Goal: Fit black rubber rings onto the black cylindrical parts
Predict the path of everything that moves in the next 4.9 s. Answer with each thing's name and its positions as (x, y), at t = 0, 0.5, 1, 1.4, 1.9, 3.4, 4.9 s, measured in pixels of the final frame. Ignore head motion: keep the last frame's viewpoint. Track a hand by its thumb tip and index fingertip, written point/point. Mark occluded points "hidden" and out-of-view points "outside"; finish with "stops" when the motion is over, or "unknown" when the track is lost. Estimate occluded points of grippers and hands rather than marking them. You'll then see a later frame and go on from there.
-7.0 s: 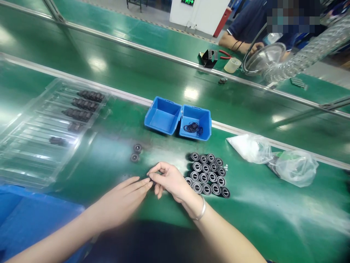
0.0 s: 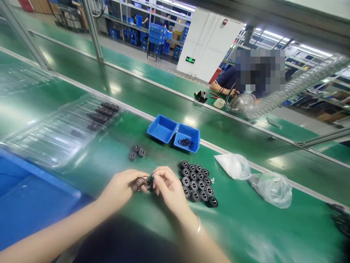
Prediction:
bunch of black rubber rings: (138, 184) (138, 183) (136, 183) (136, 188) (137, 187) (138, 189) (131, 191)
black rubber ring: hidden hidden (155, 173) (147, 185) (147, 180) stops
left hand: (142, 182)/(150, 180) (142, 184)/(150, 179) (143, 178)/(149, 176) (143, 183)/(151, 181) (139, 183)/(148, 179) (142, 183)/(147, 186) (127, 185)/(140, 182)
right hand: (155, 176)/(153, 182) (149, 184)/(148, 184) (158, 176)/(157, 178) (150, 187)/(150, 190) (149, 184)/(150, 186) (155, 184)/(151, 183) (152, 177)/(154, 183)

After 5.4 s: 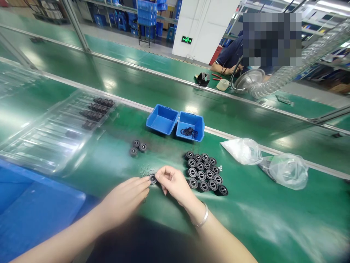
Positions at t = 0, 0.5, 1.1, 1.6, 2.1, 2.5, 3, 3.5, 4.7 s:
black cylindrical part: (153, 179) hidden hidden (158, 179) (160, 178) (158, 178) (158, 179) (153, 171) (143, 150)
black rubber ring: (153, 178) hidden hidden (158, 179) (159, 178) (158, 178) (157, 178) (153, 170) hidden

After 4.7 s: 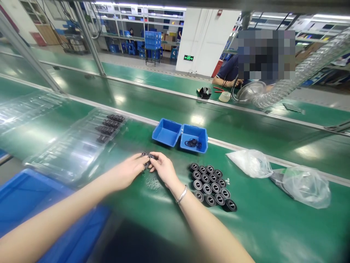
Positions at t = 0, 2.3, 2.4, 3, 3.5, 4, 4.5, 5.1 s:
black cylindrical part: (148, 161) (139, 167) stops
black cylindrical part: (199, 196) hidden hidden (167, 189) (167, 188) (167, 187) (164, 193) (165, 194)
bunch of black rubber rings: hidden hidden (141, 200) (154, 201) (148, 195) hidden hidden hidden
black rubber ring: hidden hidden hidden (162, 199) (168, 185) (167, 186) (164, 192) (165, 194)
right hand: (151, 158)/(149, 154) (178, 199)/(174, 185) (196, 202)/(192, 192) (166, 204)/(167, 202) (170, 185)/(172, 191) (169, 184)/(171, 186) (161, 188)/(163, 189) (168, 193)/(161, 188)

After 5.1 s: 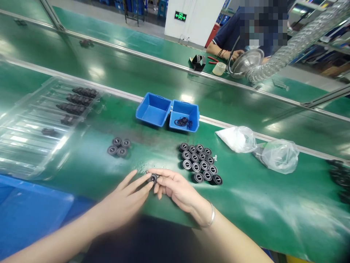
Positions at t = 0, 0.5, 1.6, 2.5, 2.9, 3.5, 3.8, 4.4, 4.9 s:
black cylindrical part: (153, 178) (152, 179) (153, 181) (153, 180) (144, 159) (132, 144) stops
black cylindrical part: (184, 148) (184, 148) (184, 148) (184, 148) (184, 148) (182, 147) (167, 157) (145, 192) (145, 192)
bunch of black rubber rings: hidden hidden hidden hidden hidden (142, 185) (135, 184) (128, 184) (127, 198)
black rubber ring: (153, 178) (152, 178) (153, 181) (153, 179) (144, 159) hidden hidden hidden hidden
black rubber ring: hidden hidden hidden hidden hidden hidden hidden (139, 179) (147, 188)
left hand: (143, 199)/(152, 195) (144, 200)/(153, 196) (143, 203)/(153, 200) (143, 204)/(154, 196) (138, 182)/(145, 177) (139, 182)/(146, 182) (138, 178)/(143, 180) (135, 179)/(142, 177) (123, 194)/(135, 190)
right hand: (156, 178)/(149, 172) (152, 172)/(146, 175) (155, 173)/(151, 172) (155, 173)/(151, 172) (157, 173)/(155, 164) (181, 153)/(183, 143) (166, 162)/(166, 156) (141, 178)/(148, 181) (147, 186)/(154, 192)

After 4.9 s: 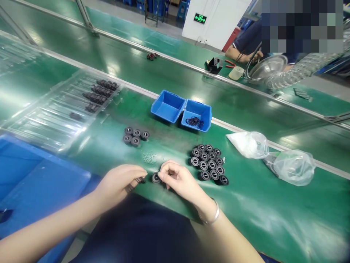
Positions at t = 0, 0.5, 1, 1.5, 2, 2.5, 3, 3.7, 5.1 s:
black cylindrical part: (156, 178) (157, 177) (158, 176) (160, 176) (159, 176) (160, 176) (161, 175) (160, 175) (145, 141)
left hand: (136, 177)/(146, 176) (139, 199)/(154, 193) (144, 194)/(155, 191) (147, 197)/(154, 194) (150, 198)/(157, 195) (150, 197)/(155, 196) (149, 197)/(158, 193) (151, 199)/(159, 192) (133, 147)/(142, 147)
right hand: (158, 174)/(163, 180) (159, 174)/(164, 179) (154, 172)/(154, 172) (164, 176)/(156, 168) (164, 177)/(153, 168) (159, 171)/(154, 172) (162, 170)/(156, 171) (163, 170)/(155, 170) (147, 137)/(145, 130)

